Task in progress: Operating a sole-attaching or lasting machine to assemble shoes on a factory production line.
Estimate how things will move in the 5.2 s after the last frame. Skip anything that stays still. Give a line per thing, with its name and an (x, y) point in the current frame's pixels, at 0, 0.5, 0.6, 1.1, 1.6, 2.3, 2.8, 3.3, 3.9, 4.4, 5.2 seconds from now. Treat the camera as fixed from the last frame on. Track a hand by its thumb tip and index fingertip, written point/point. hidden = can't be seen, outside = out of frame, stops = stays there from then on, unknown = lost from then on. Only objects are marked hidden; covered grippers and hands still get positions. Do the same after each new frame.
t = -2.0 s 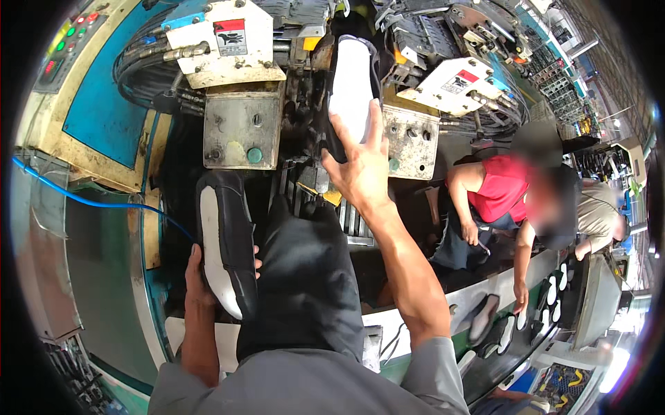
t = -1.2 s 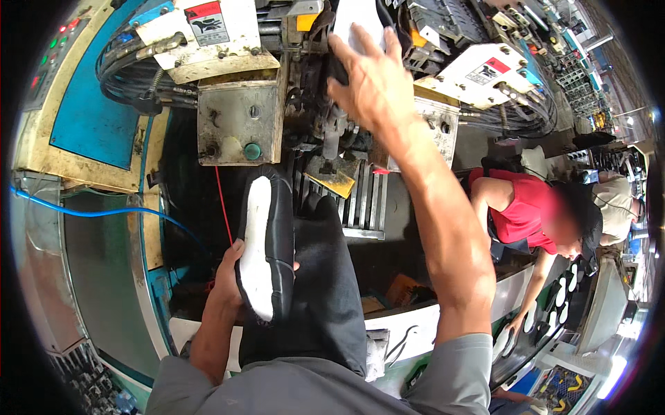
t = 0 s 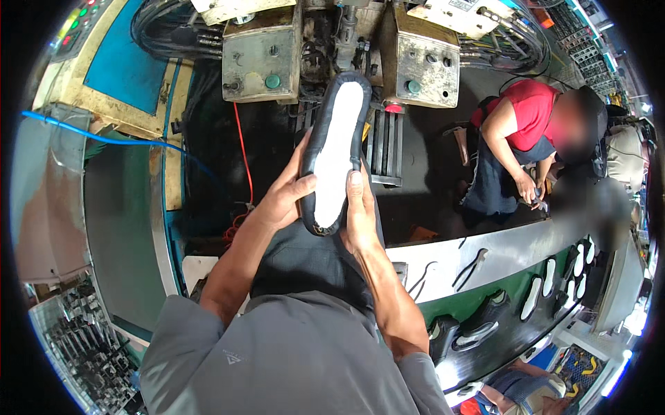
black shoe with white insole: (335, 154) (204, 211) (166, 209) (123, 164) stops
black shoe with white insole: (441, 338) hidden hidden hidden (425, 339) (443, 309) (382, 260) (383, 259) (380, 256) (377, 243) (373, 236)
left hand: (314, 173)/(314, 131) (205, 210)/(198, 195) (175, 203)/(160, 197) (236, 138)/(241, 127) (342, 188)/(347, 180) (438, 239)/(438, 239) (372, 192)/(378, 173) (356, 174)/(356, 168) (355, 181)/(362, 177) (345, 231)/(349, 219) (350, 177)/(361, 173)
right hand: (352, 171)/(348, 153) (338, 235)/(338, 219) (359, 235)/(357, 223) (439, 292)/(443, 287) (412, 362)/(433, 367) (397, 330)/(426, 320) (348, 263)/(379, 241) (340, 276)/(370, 243) (347, 281)/(339, 257) (340, 272)/(377, 240) (351, 279)/(345, 253)

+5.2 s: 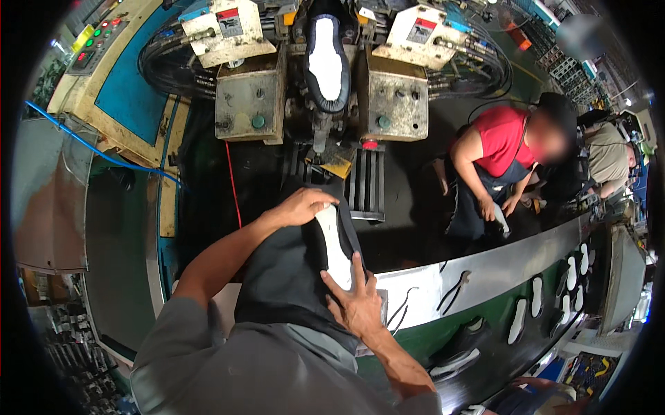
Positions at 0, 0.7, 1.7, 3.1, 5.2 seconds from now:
black shoe with white insole: (326, 62) (306, 73) (257, 187) (314, 182) hidden
black shoe with white insole: (337, 247) (364, 79) (327, 44) hidden hidden
left hand: (326, 206)/(337, 203) (297, 60)/(305, 56) (232, 184)/(267, 187) (294, 190)/(303, 167) (174, 188)/(175, 177)
right hand: (330, 301)/(322, 275) (349, 140)/(349, 98) (315, 83)/(314, 49) (331, 210)/(332, 191) (385, 268)/(387, 260)

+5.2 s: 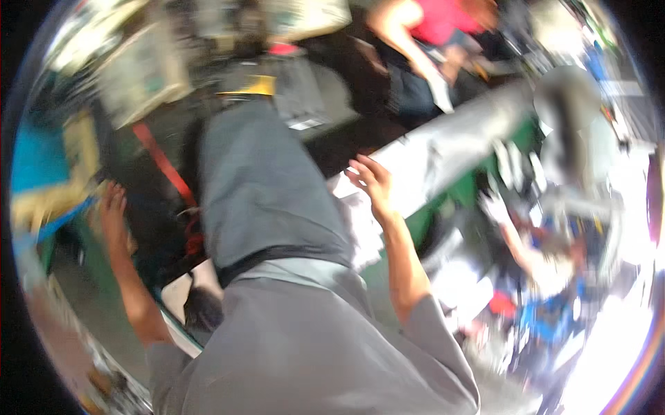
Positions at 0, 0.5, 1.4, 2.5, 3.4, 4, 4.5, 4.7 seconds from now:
black shoe with white insole: (445, 226) (445, 226) (396, 189) (290, 193) (289, 171) (295, 162) (327, 113) (301, 26)
left hand: (109, 203)/(105, 191) (234, 144)/(237, 132) (383, 128)/(389, 128) (264, 128)/(266, 115) (257, 136)/(260, 117) (264, 121)/(265, 115) outside outside
right hand: (352, 167)/(351, 158) (416, 269)/(427, 273) (380, 239)/(405, 216) (290, 226)/(312, 177) (309, 229)/(283, 203) (317, 225)/(293, 201) (331, 184)/(319, 146) (307, 113)/(287, 64)

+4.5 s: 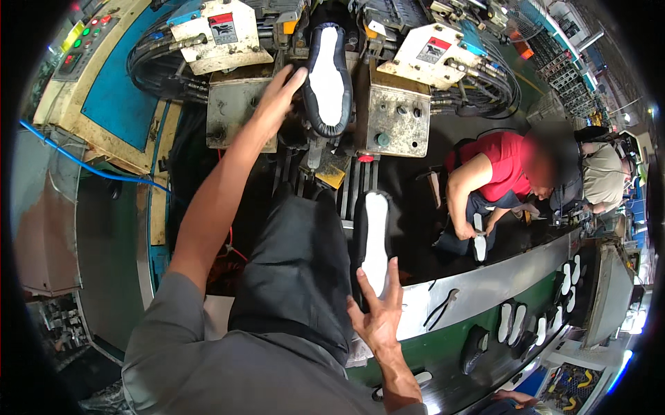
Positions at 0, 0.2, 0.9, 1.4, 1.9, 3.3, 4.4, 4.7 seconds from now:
black shoe with white insole: (327, 79) (333, 80) (225, 205) (259, 233) (256, 220) (276, 182) (179, 254) (114, 215)
black shoe with white insole: (373, 249) (384, 185) (331, 74) (347, 92) (329, 69) hidden (339, 29) (339, 29)
left hand: (307, 76)/(307, 78) (331, 62)/(333, 65) (205, 209)/(240, 203) (245, 231)/(254, 224) (238, 222)/(259, 213) (278, 199)/(279, 179) (191, 245)/(185, 237) (135, 221)/(124, 209)
right hand: (352, 300)/(356, 272) (358, 247)/(359, 208) (314, 124)/(328, 79) (326, 163)/(331, 164) (310, 112)/(318, 73) (304, 161)/(316, 147) (359, 283)/(355, 275) (391, 292)/(389, 284)

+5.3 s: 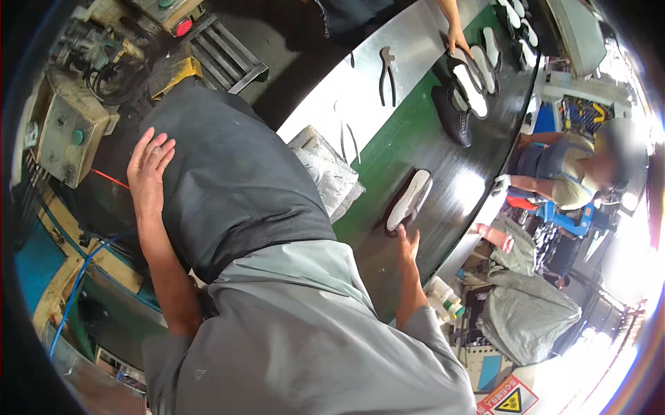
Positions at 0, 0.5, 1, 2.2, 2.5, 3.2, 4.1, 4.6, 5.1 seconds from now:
black shoe with white insole: (408, 202) (394, 150) (230, 144) (224, 171) (233, 159) (214, 173) (213, 145) (210, 146) (211, 140)
silver lasting pliers: (346, 133) (346, 133) (346, 133) (346, 133) (346, 133) (346, 133) (364, 118) (222, 128) (230, 126)
left hand: (155, 148)/(154, 131) (321, 148)/(310, 106) (185, 157)/(196, 153) (184, 137)/(178, 116) (221, 165)/(198, 140) (172, 146)/(160, 122) (184, 142)/(187, 142) (210, 151)/(182, 150) (215, 151)/(181, 146)
right hand: (400, 223)/(416, 227) (400, 157)/(399, 149) (257, 135)/(251, 136) (203, 151)/(204, 107) (255, 173)/(258, 141) (243, 177)/(239, 156) (362, 131)/(366, 123) (233, 132)/(250, 127) (239, 130)/(258, 120)

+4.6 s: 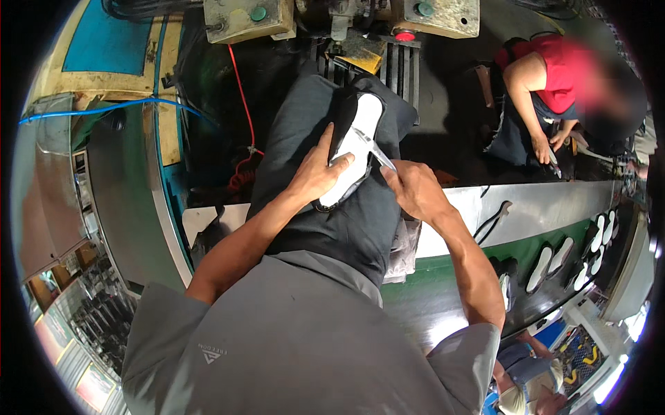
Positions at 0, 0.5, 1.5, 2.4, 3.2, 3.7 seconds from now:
black shoe with white insole: (351, 150) (357, 148) (352, 154) (350, 158) (369, 154) (366, 157)
silver lasting pliers: (380, 156) (382, 155) (372, 164) (395, 190) (376, 187) (381, 170)
left hand: (352, 158)/(328, 126) (356, 161)/(330, 124) (345, 183)/(328, 136) (363, 138)/(352, 110) (350, 179)/(342, 141) (352, 177)/(340, 134)
right hand: (386, 169)/(396, 176) (387, 170)/(402, 176) (368, 178)/(377, 192) (396, 209)/(401, 195) (383, 202)/(396, 201) (395, 188)/(405, 176)

